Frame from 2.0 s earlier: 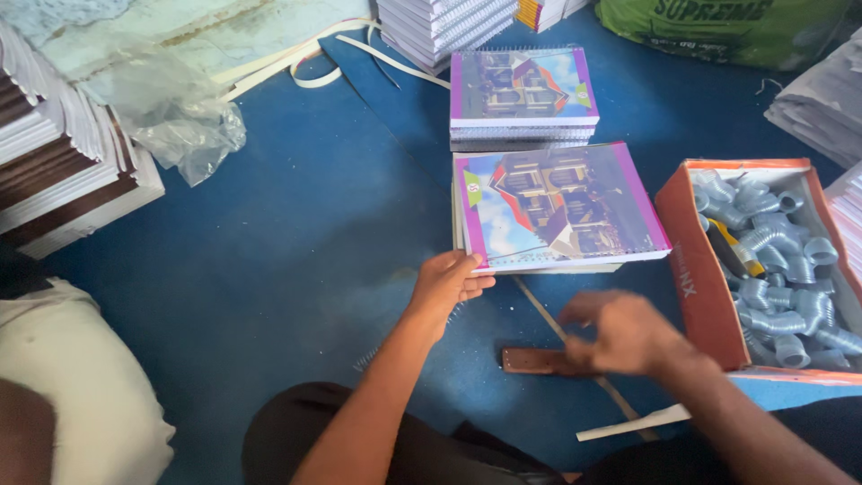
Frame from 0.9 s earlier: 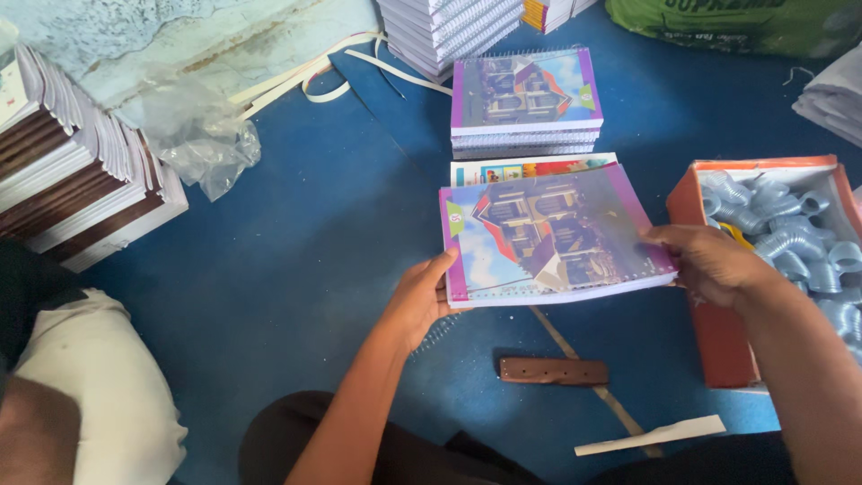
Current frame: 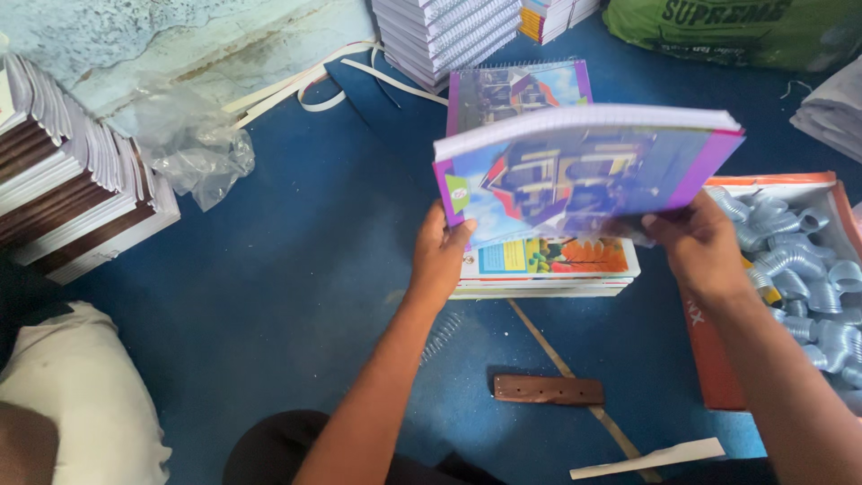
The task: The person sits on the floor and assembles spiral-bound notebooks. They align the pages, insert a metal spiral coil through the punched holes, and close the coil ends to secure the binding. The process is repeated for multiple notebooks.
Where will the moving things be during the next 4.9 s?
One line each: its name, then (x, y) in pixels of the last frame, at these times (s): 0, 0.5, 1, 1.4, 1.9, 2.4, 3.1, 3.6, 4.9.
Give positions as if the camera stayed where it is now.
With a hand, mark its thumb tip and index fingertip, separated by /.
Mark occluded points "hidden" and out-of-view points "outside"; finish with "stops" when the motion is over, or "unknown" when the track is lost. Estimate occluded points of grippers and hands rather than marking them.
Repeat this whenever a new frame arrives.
purple notebook with house cover: (582, 175) (582, 192) (585, 195) (589, 190) (581, 196) (582, 193) (566, 211) (558, 235) (552, 241)
left hand: (475, 219)/(470, 196) (490, 219)/(448, 168) (477, 214)/(462, 185) (483, 217)/(465, 181) (480, 219)/(464, 190) (479, 227)/(459, 197) (479, 228)/(475, 211) (482, 247)/(481, 239) (468, 273)/(453, 264)
right hand: (649, 218)/(649, 195) (662, 219)/(665, 178) (652, 213)/(663, 180) (662, 213)/(668, 168) (648, 217)/(654, 188) (650, 221)/(650, 190) (647, 220)/(646, 188) (632, 235)/(631, 211) (557, 285)/(560, 250)

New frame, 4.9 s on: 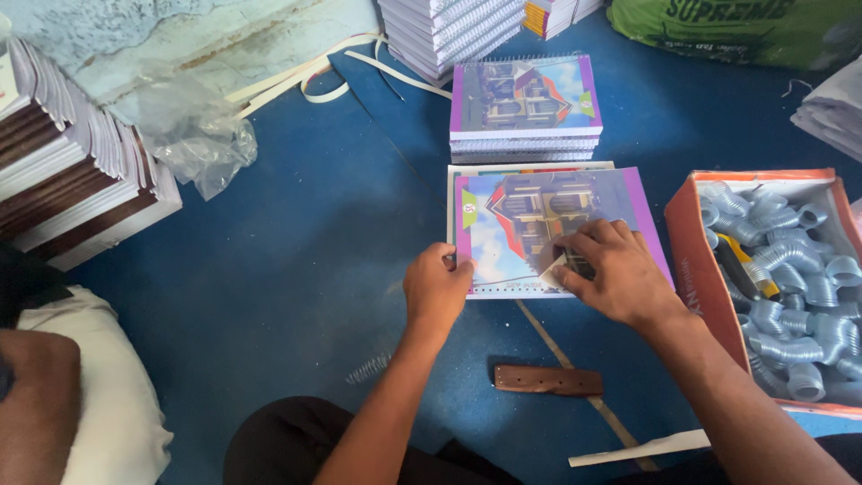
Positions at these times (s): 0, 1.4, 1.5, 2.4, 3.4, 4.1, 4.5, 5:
clear spiral binding coil: (382, 362) (410, 327) (402, 315) (404, 332) (413, 311) (401, 336) (395, 344) (401, 330)
left hand: (471, 263)/(456, 254) (442, 304)/(421, 290) (434, 303)/(419, 284) (455, 314)/(454, 290) (459, 304)/(458, 294) (455, 305)/(457, 299) (451, 303)/(457, 299) (443, 284)/(454, 300)
right hand: (560, 274)/(563, 240) (554, 279)/(565, 243) (555, 280)/(565, 244) (555, 278)/(566, 241) (556, 278)/(566, 242) (470, 296)/(456, 315) (466, 293)/(452, 310) (462, 293)/(451, 308)

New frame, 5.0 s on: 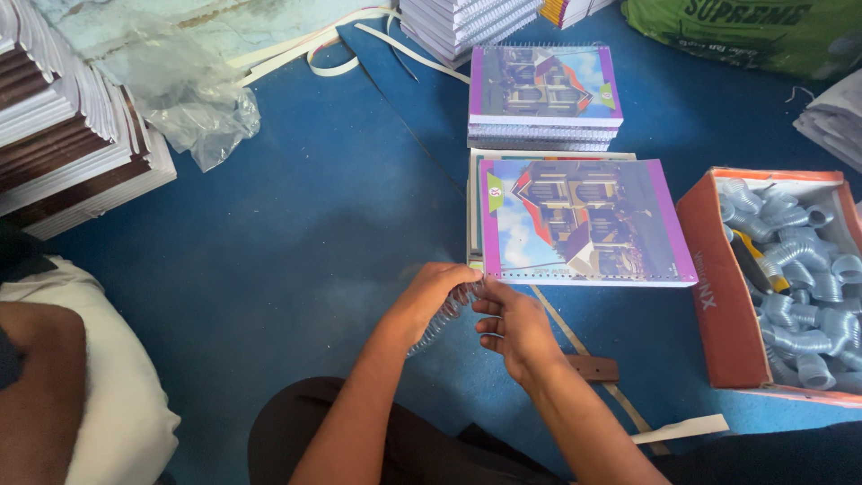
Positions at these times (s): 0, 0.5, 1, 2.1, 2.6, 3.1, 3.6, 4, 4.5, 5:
clear spiral binding coil: (446, 313) (448, 311) (459, 300) (455, 309) (455, 313) (452, 311) (439, 306) (427, 314) (437, 307) (454, 287)
left hand: (474, 269)/(481, 286) (479, 267)/(487, 286) (480, 264)/(487, 281) (478, 260)/(483, 278) (482, 262)/(486, 279) (487, 268)/(480, 278) (474, 268)/(474, 286) (480, 290)/(467, 275) (469, 284)/(469, 290) (477, 290)/(476, 268)
right hand: (491, 278)/(477, 294) (490, 279)/(479, 297) (491, 277)/(473, 293) (491, 272)/(487, 299) (499, 273)/(483, 298) (497, 266)/(480, 301) (485, 287)/(483, 275) stops

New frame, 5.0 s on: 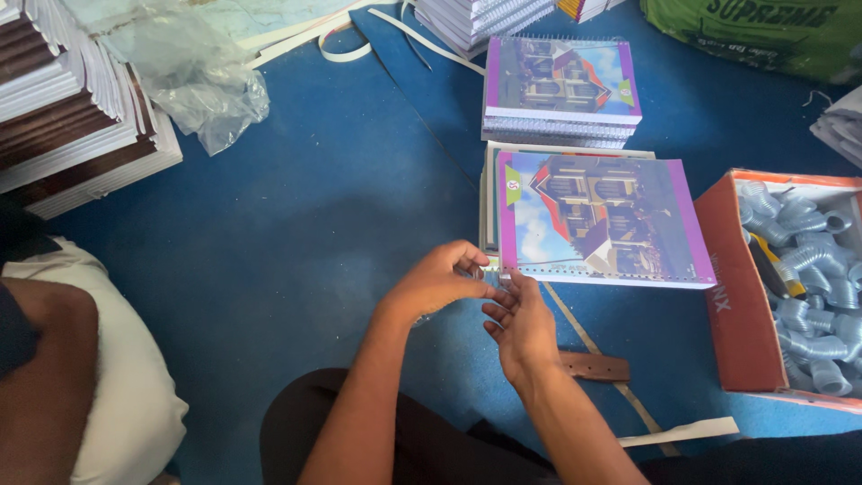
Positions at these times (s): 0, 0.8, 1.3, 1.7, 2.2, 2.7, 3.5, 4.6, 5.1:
clear spiral binding coil: (465, 283) (473, 279) (483, 286) (477, 277) (477, 275) (476, 274) (469, 305) (449, 302) (442, 310)
left hand: (488, 287)/(487, 264) (485, 281)/(486, 270) (493, 269)/(484, 289) (486, 289)/(482, 264) (485, 289)/(486, 272) (491, 285)/(484, 278) (502, 261)/(509, 273) (491, 258)/(482, 256) (492, 278)/(487, 254)

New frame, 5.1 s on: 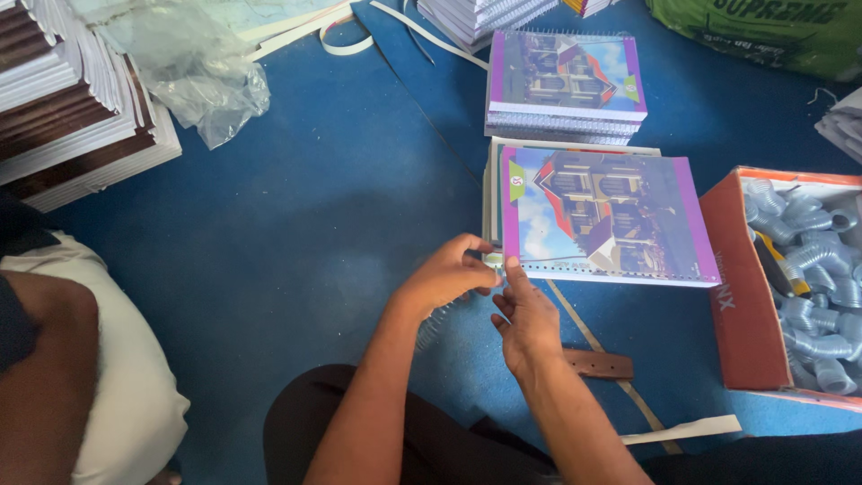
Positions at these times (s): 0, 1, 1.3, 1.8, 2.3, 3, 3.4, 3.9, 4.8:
clear spiral binding coil: (444, 310) (455, 302) (471, 274) (481, 290) (490, 286) (455, 304) (452, 297) (440, 310) (451, 303)
left hand: (495, 278)/(490, 253) (504, 268)/(493, 263) (500, 284)/(492, 246) (508, 263)/(504, 265) (508, 254)/(513, 271) (500, 261)/(489, 262) (495, 294)/(492, 250) (501, 278)/(488, 259) (499, 277)/(487, 253)
right hand: (516, 261)/(507, 280) (527, 267)/(508, 283) (525, 268)/(506, 283) (526, 266)/(504, 285) (527, 271)/(507, 279) (511, 274)/(513, 262) (519, 261)/(517, 268) (518, 264)/(509, 279) (535, 260)/(511, 282)

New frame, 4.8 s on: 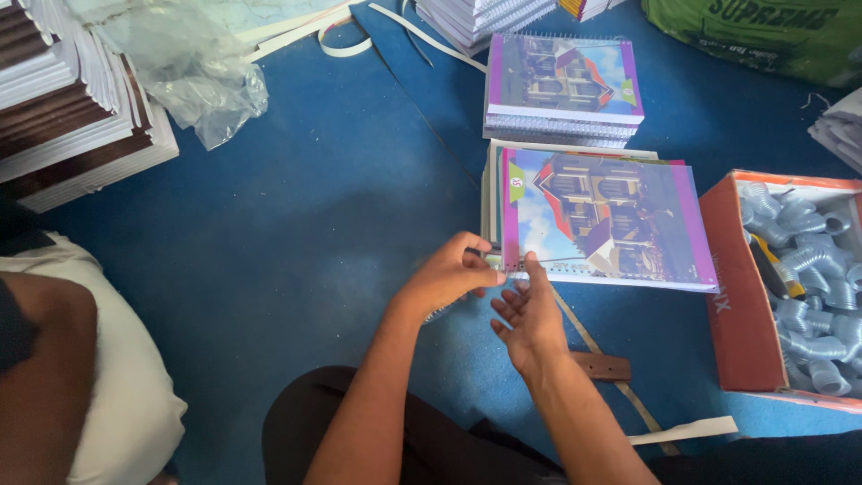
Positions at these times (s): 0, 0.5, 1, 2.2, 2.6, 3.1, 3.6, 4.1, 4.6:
clear spiral binding coil: (451, 303) (455, 298) (454, 307) (453, 302) (473, 273) (490, 286) (456, 300) (472, 278) (459, 301)
left hand: (500, 277)/(488, 253) (500, 295)/(492, 250) (503, 263)/(496, 260) (502, 267)/(487, 259) (499, 286)/(495, 244) (509, 265)/(505, 264) (502, 276)/(488, 247) (502, 287)/(491, 242) (499, 258)/(489, 257)
right hand: (536, 260)/(512, 282) (536, 266)/(516, 267) (526, 266)/(516, 258) (542, 268)/(523, 271) (539, 264)/(519, 272) (541, 257)/(517, 278) (542, 253)/(523, 268) (529, 265)/(523, 268) (527, 276)/(523, 273)

